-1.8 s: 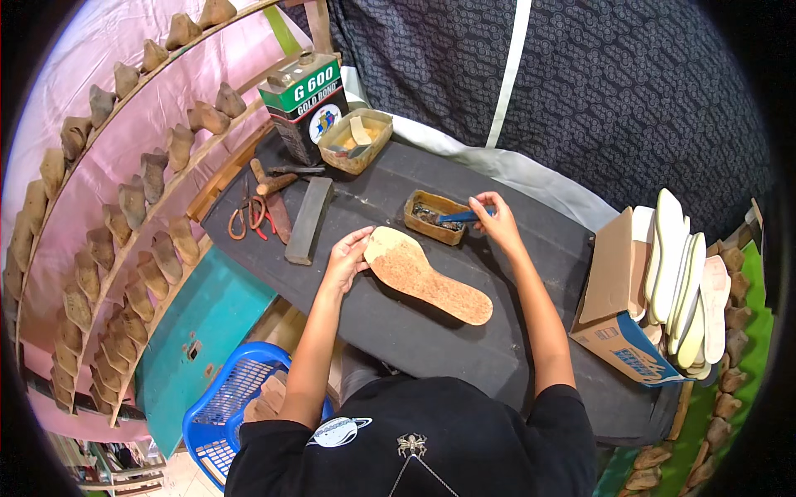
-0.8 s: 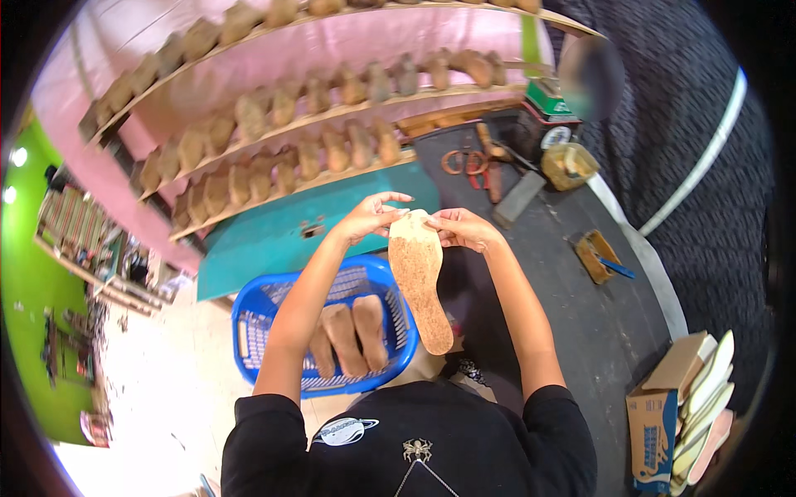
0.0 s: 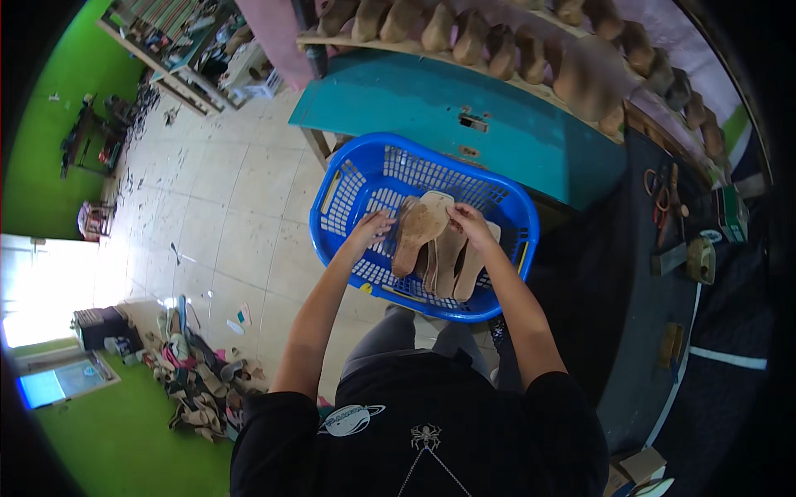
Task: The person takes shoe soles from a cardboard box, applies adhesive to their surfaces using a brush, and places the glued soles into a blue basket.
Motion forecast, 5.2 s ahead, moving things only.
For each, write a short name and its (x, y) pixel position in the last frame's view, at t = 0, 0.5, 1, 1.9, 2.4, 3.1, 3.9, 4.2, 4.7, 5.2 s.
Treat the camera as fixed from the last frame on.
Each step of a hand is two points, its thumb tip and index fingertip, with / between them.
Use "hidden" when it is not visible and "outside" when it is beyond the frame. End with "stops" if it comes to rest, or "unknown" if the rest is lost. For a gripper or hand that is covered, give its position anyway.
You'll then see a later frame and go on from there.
tan glue-coated shoe sole: (419, 231) (405, 236) (407, 230) (409, 233) (415, 226) (455, 265) hidden hidden hidden hidden
left hand: (384, 212)/(389, 212) (377, 241)/(379, 244) (403, 203)/(403, 200) (415, 208)/(412, 208) (415, 213)/(414, 210) (571, 325)/(577, 316) (612, 496)/(630, 492) outside/(645, 493) outside/(659, 479) (616, 492)/(637, 474)
right hand: (448, 207)/(447, 209) (423, 221)/(431, 220) (427, 222)/(432, 222) (459, 222)/(458, 216) (464, 239)/(465, 233) (569, 353)/(578, 342) outside outside outside outside/(627, 495)

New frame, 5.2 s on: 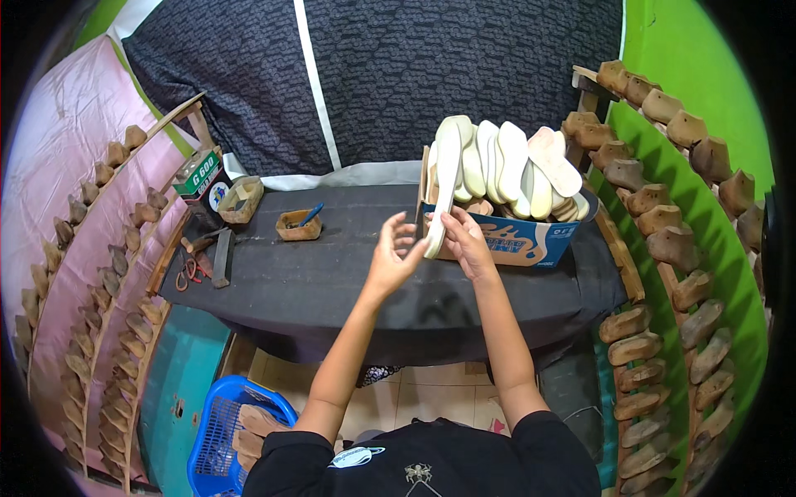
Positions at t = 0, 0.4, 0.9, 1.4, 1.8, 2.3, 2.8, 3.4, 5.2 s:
pale cream shoe sole: (444, 186) (362, 214) (309, 256) (305, 266) (305, 265) (304, 264) (304, 268) (302, 268) hidden
blue-handled glue brush: (308, 216) (308, 216) (308, 216) (308, 216) (320, 221) (299, 216) (302, 210) (317, 227) (281, 260)
left hand: (424, 242)/(403, 216) (272, 218)/(297, 210) (260, 247)/(269, 245) (264, 259)/(271, 260) (265, 257)/(268, 256) (266, 256)/(270, 254) (269, 259)/(270, 259) (267, 263)/(266, 260) unknown
right hand: (446, 214)/(440, 207) (381, 259)/(386, 227) (346, 276)/(337, 248) (326, 222)/(331, 207) (326, 214)/(332, 209) (299, 209)/(302, 209) (308, 205)/(308, 202) (335, 216)/(335, 218) (291, 267)/(289, 255)

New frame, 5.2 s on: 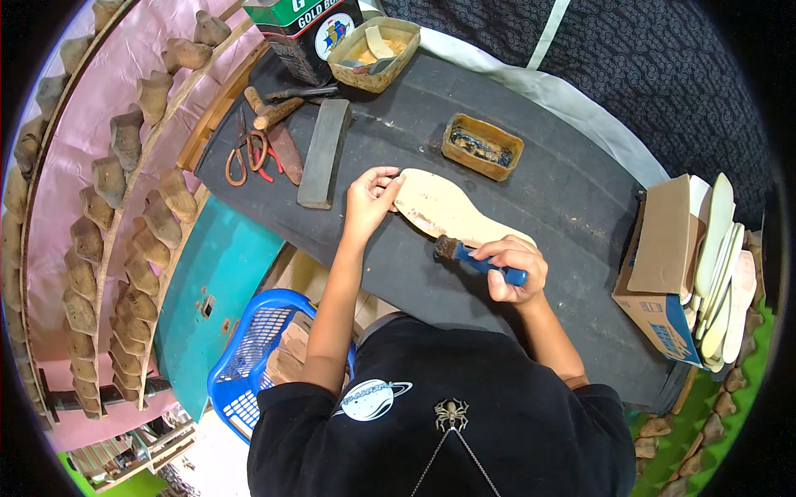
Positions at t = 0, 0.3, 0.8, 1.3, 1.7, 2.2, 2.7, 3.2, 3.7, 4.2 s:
blue-handled glue brush: (480, 260) (454, 226) (480, 242) (506, 245) (459, 220) (495, 234) (505, 237) (462, 213) (505, 219) (501, 217)
right hand: (484, 265)/(497, 255) (464, 246)/(479, 231) (494, 242)/(504, 237) (513, 236)/(523, 238) (474, 229)/(486, 219) (498, 223)/(509, 219) (504, 223)/(514, 223) (475, 218)/(486, 207) (518, 201)/(520, 200) (510, 206)/(516, 203)

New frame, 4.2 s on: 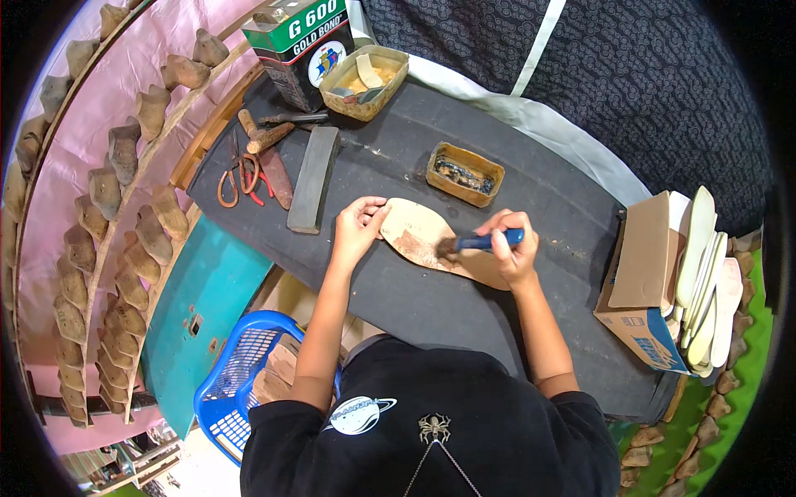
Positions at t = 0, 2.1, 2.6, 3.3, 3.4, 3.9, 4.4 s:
blue-handled glue brush: (480, 242) (473, 220) (479, 209) (501, 226) (510, 195) (467, 148) (493, 144)
right hand: (490, 231)/(495, 228) (489, 209)/(493, 208) (499, 184)/(499, 187) (513, 190)/(513, 195) (535, 167)/(529, 171) (476, 134)/(473, 133) (513, 125)/(508, 127)

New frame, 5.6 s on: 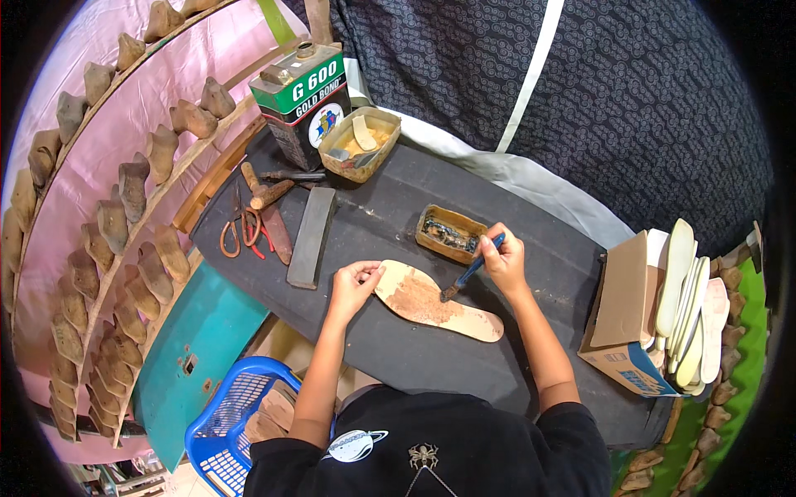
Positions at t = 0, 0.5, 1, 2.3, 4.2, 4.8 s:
blue-handled glue brush: (473, 267) (454, 260) (447, 252) (506, 303) (497, 218) (471, 308)
right hand: (480, 239)/(485, 248) (470, 234)/(472, 243) (468, 230)/(468, 239) (517, 286)/(526, 287) (510, 210)/(513, 206) (475, 309)/(489, 297)

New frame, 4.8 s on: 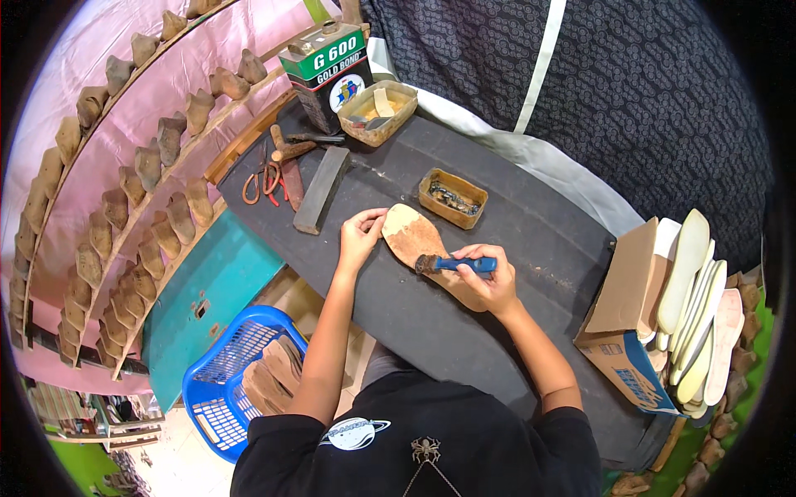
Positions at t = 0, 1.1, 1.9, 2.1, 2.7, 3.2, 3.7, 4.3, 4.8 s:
blue-handled glue brush: (456, 263) (486, 285) (472, 276) (481, 286) (485, 281) (501, 271) (521, 289) (515, 291) (523, 288)
right hand: (461, 265)/(475, 254) (477, 276)/(488, 274) (476, 275)/(491, 273) (482, 280)/(495, 279) (494, 274)/(505, 274) (513, 260)/(521, 263) (524, 273)/(535, 276) (524, 279)/(537, 286) (529, 269)/(541, 279)

